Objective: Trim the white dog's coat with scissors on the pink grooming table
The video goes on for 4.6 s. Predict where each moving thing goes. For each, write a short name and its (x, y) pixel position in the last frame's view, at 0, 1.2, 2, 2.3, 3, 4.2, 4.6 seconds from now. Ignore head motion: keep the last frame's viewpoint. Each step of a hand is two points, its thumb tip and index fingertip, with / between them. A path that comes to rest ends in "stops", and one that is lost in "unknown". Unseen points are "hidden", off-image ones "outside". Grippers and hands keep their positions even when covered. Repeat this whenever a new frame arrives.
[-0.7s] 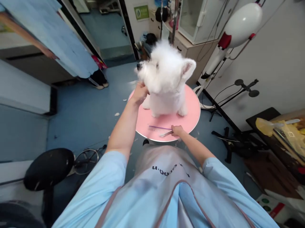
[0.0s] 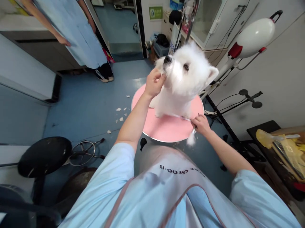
metal grooming scissors: (195, 125) (179, 137) (178, 140) (166, 136) (161, 115) (183, 140) (187, 132)
purple grooming comb: (181, 118) hidden (185, 131) stops
fluffy white dog: (180, 82) (177, 83) (178, 86) (177, 84) (181, 93) hidden (177, 88)
left hand: (166, 74)/(158, 81) (176, 90)/(174, 94) (172, 67)/(172, 68) (180, 52)/(175, 54) (181, 81)/(178, 81) unknown
right hand: (193, 122)/(191, 122) (180, 132)/(179, 133) (171, 136)/(170, 140) (156, 129)/(157, 132) (156, 110)/(157, 115) (178, 135)/(178, 139) (181, 134)/(183, 134)

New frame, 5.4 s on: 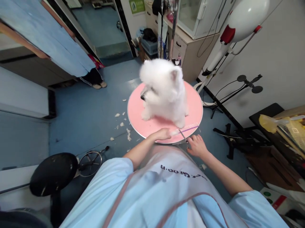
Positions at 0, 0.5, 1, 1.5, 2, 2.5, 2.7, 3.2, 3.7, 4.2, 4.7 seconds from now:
metal grooming scissors: (184, 138) (194, 141) (178, 132) (168, 122) (167, 116) (168, 117) (169, 118) (172, 120) (170, 132) (173, 117) (177, 117)
fluffy white dog: (163, 94) (152, 94) (164, 85) (167, 87) (167, 86) (166, 86) (166, 87) (170, 89) (172, 89) (174, 91) (173, 87)
left hand: (168, 131)/(168, 131) (131, 90)/(134, 91) (162, 72)/(151, 79) (174, 72)/(163, 79) (174, 72)/(165, 79) (174, 71)/(164, 78) (173, 69)/(164, 77) (170, 68)/(163, 76) (170, 93)/(173, 92) (172, 86)/(173, 86) (170, 86)/(170, 86)
right hand: (189, 147)/(189, 141) (196, 150)/(194, 145) (172, 141)/(172, 138) (163, 127)/(165, 126) (165, 126)/(167, 124) (165, 124)/(167, 123) (166, 124)/(169, 122) (169, 124)/(170, 122) (164, 136)/(166, 133) (166, 122)/(169, 120) (170, 123)/(173, 120)

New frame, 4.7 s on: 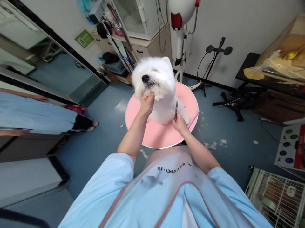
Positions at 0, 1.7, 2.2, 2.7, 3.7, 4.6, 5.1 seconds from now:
metal grooming scissors: (176, 112) (171, 123) (161, 123) (164, 121) (168, 117) (163, 113) (164, 113)
fluffy white dog: (157, 90) (155, 81) (159, 81) (162, 83) (162, 83) (162, 81) (162, 84)
left hand: (154, 92)/(154, 91) (162, 78)/(158, 78) (165, 78)/(161, 73) (167, 81)/(165, 77) (167, 83)/(165, 81) (172, 84)/(167, 87) (170, 84)/(167, 83)
right hand: (173, 121)/(174, 117) (171, 129)/(171, 126) (158, 127)/(162, 123) (159, 125)/(161, 122) (164, 123)/(166, 118) (161, 119)/(164, 114) (162, 119)/(163, 115)

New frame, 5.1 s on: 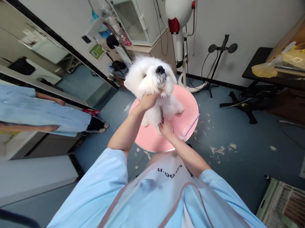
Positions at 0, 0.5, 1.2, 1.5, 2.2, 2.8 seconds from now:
metal grooming scissors: (162, 117) (160, 115) (160, 113) (159, 113) (166, 112) (167, 109)
left hand: (161, 90)/(160, 88) (160, 88)/(157, 83) (156, 87)/(157, 90) (157, 87)/(157, 91) (158, 89)/(153, 87) (155, 89)/(151, 87)
right hand: (160, 123)/(161, 119) (157, 123)/(161, 118) (158, 123)/(159, 118) (158, 123)/(159, 119) (164, 121)/(165, 118) (168, 119)/(168, 116)

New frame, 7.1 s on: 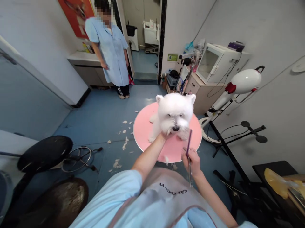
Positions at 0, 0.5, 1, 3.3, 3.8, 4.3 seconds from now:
metal grooming scissors: (190, 174) (170, 157) (180, 156) (163, 171) (140, 179) (164, 173)
purple grooming comb: (189, 144) (174, 128) (168, 140) (172, 133) (157, 136) (179, 134)
right hand: (184, 152)/(182, 152) (172, 144)/(166, 140) (185, 135)/(179, 134) (162, 156)/(159, 156) (155, 160)/(152, 158) (178, 158)/(174, 147)

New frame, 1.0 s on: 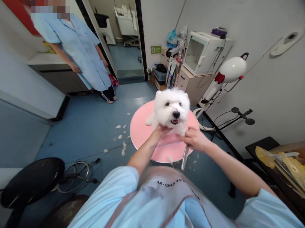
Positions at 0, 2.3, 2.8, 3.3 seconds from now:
metal grooming scissors: (185, 156) (175, 180) (153, 193) (176, 182)
purple grooming comb: (171, 142) (175, 138) (160, 143) (182, 137)
fluffy white dog: (169, 113) hidden hidden (170, 119)
right hand: (186, 135)/(180, 134) (170, 163)/(168, 165) (164, 168)/(160, 168) (186, 162)/(180, 152)

